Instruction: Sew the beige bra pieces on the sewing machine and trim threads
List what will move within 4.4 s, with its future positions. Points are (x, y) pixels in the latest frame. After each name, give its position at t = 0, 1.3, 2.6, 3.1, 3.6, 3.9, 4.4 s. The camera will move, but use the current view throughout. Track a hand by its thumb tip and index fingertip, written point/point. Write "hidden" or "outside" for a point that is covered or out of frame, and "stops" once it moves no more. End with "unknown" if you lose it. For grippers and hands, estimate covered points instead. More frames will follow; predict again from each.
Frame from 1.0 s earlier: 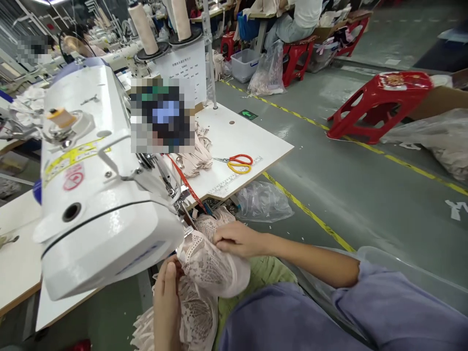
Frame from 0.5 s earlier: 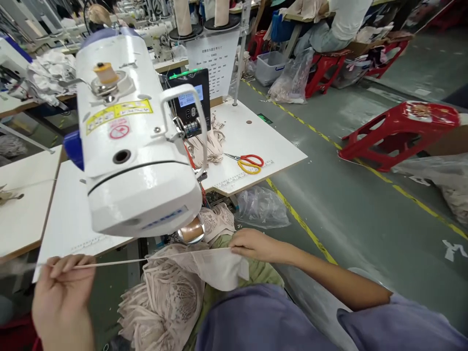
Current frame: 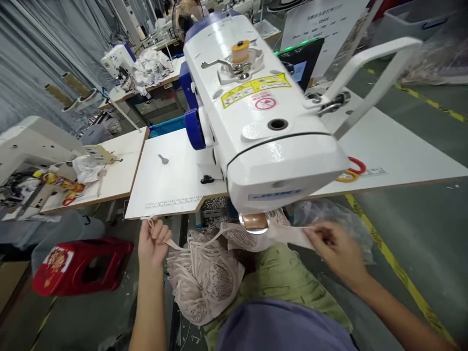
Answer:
beige lace bra: (252, 235) (263, 254) (250, 248) (245, 245) (246, 248) (244, 245) (245, 242)
left hand: (149, 216)/(157, 220) (260, 251)/(270, 254) (262, 240)/(256, 239) (264, 243)/(258, 232) (264, 247)/(258, 242) (256, 240)/(251, 237) (259, 242)/(254, 233)
right hand: (298, 233)/(302, 230) (265, 236)/(263, 236) (269, 247)/(262, 247) (263, 245)/(259, 240) (262, 245)/(264, 249) (268, 243)/(267, 242) (265, 242)/(261, 241)

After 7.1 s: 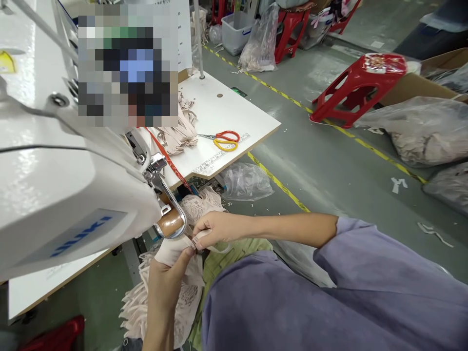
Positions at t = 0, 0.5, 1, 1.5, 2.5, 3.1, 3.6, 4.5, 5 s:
beige lace bra: (174, 254) (173, 253) (152, 263) (155, 248) (153, 247) (154, 249) (185, 239) (174, 234) (171, 235)
left hand: (192, 247)/(190, 239) (183, 247)/(181, 238) (137, 317)/(120, 263) (174, 249)/(177, 235) (186, 245)/(171, 221) (179, 246)/(174, 221) (184, 235)/(163, 216) (186, 233)/(165, 215) (184, 236)/(163, 218)
right hand: (197, 250)/(195, 246) (194, 241)/(191, 243) (178, 241)/(178, 240) (174, 226)/(184, 223) (185, 218)/(175, 224) (175, 202)/(168, 194) (160, 196)/(156, 193) (162, 195)/(150, 187) (159, 197)/(152, 188)

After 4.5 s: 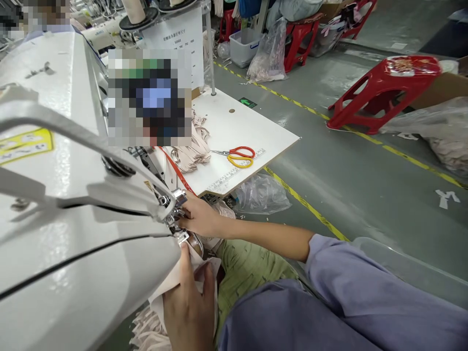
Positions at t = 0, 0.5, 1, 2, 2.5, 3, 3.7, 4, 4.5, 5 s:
beige lace bra: (192, 267) (188, 269) (203, 282) (209, 284) (208, 273) (202, 280) (196, 295) stops
red and yellow scissors: (237, 156) (237, 156) (237, 156) (237, 156) (237, 156) (238, 160) (233, 279) (234, 282) (234, 284) (240, 296)
left hand: (204, 265)/(182, 244) (202, 269)/(180, 248) (240, 288)/(206, 272) (204, 285)/(211, 297) (202, 276)/(206, 296) (195, 278)/(201, 277) (191, 282)/(200, 284) (193, 281)/(201, 285) (196, 280)/(203, 289) (181, 286)/(191, 293)
right hand: (178, 220)/(167, 212) (175, 222)/(168, 214) (215, 271)/(215, 260) (213, 284)/(208, 270) (213, 281)/(209, 278) (242, 164)/(239, 159) (242, 289)/(225, 271) (244, 291)/(227, 274) (241, 290)/(227, 272) (256, 302)/(232, 276)

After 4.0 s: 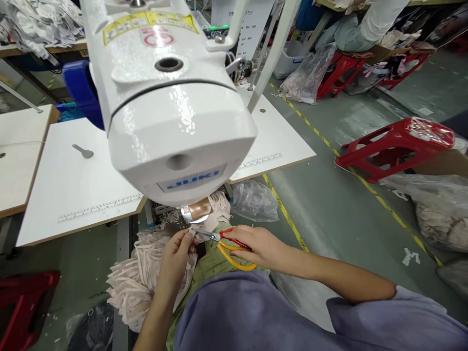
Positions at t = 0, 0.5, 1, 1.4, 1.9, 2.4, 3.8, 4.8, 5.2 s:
beige lace bra: (194, 242) (196, 242) (193, 241) (187, 239) (188, 238) (200, 235) (183, 233) (208, 223) (210, 221)
red and yellow scissors: (227, 245) (227, 246) (236, 251) (219, 247) (226, 241) (249, 137) stops
left hand: (194, 232)/(197, 239) (196, 232)/(198, 242) (183, 231)/(187, 242) (187, 232)/(188, 244) (185, 231)/(186, 244) (199, 230)/(203, 239) (209, 246)/(194, 223) (203, 226)/(196, 205) (203, 227)/(195, 205)
right hand: (234, 253)/(222, 238) (231, 253)/(222, 237) (243, 263)/(227, 239) (222, 258)/(211, 235) (227, 246)/(218, 233) (232, 202)/(226, 190) (207, 208)/(207, 206) unknown

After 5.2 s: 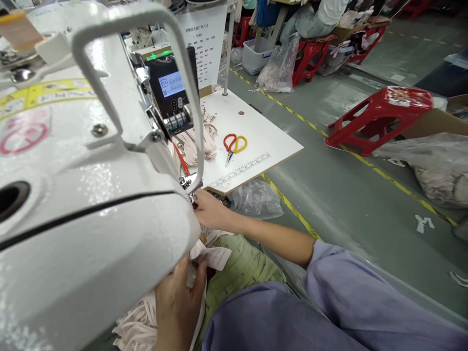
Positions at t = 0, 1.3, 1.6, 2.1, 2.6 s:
beige lace bra: (205, 256) (186, 259) (187, 258) (190, 253) (228, 274)
left hand: (200, 263)/(186, 239) (194, 263)/(185, 242) (195, 261)/(187, 239) (207, 260)/(159, 243) (235, 312)/(212, 278)
right hand: (184, 210)/(183, 208) (196, 203)/(195, 202) (196, 209)/(195, 207) (204, 230)/(203, 219) (231, 255)/(226, 252)

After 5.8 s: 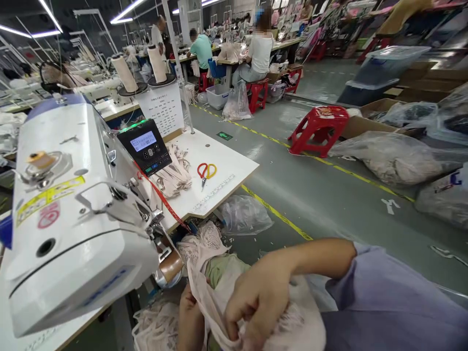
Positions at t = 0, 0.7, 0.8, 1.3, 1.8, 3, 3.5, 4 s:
beige lace bra: (238, 307) (226, 282) (229, 278) (203, 275) (192, 284) (194, 297) (191, 293) (190, 289)
beige bra strap: hidden (182, 167) (187, 174) (190, 226) (175, 245) hidden hidden hidden
left hand: (209, 285)/(209, 280) (209, 278)/(215, 290) (212, 277)/(217, 286) (188, 285)/(188, 266) (170, 290)/(169, 269) (176, 286)/(180, 274) (167, 273)/(171, 268) (168, 272)/(171, 268)
right hand: outside (183, 177)/(184, 172) (186, 179)/(188, 176) (184, 228)/(188, 229) (172, 243)/(177, 245) (164, 242)/(168, 238) (162, 243)/(163, 241) (163, 242)/(164, 240)

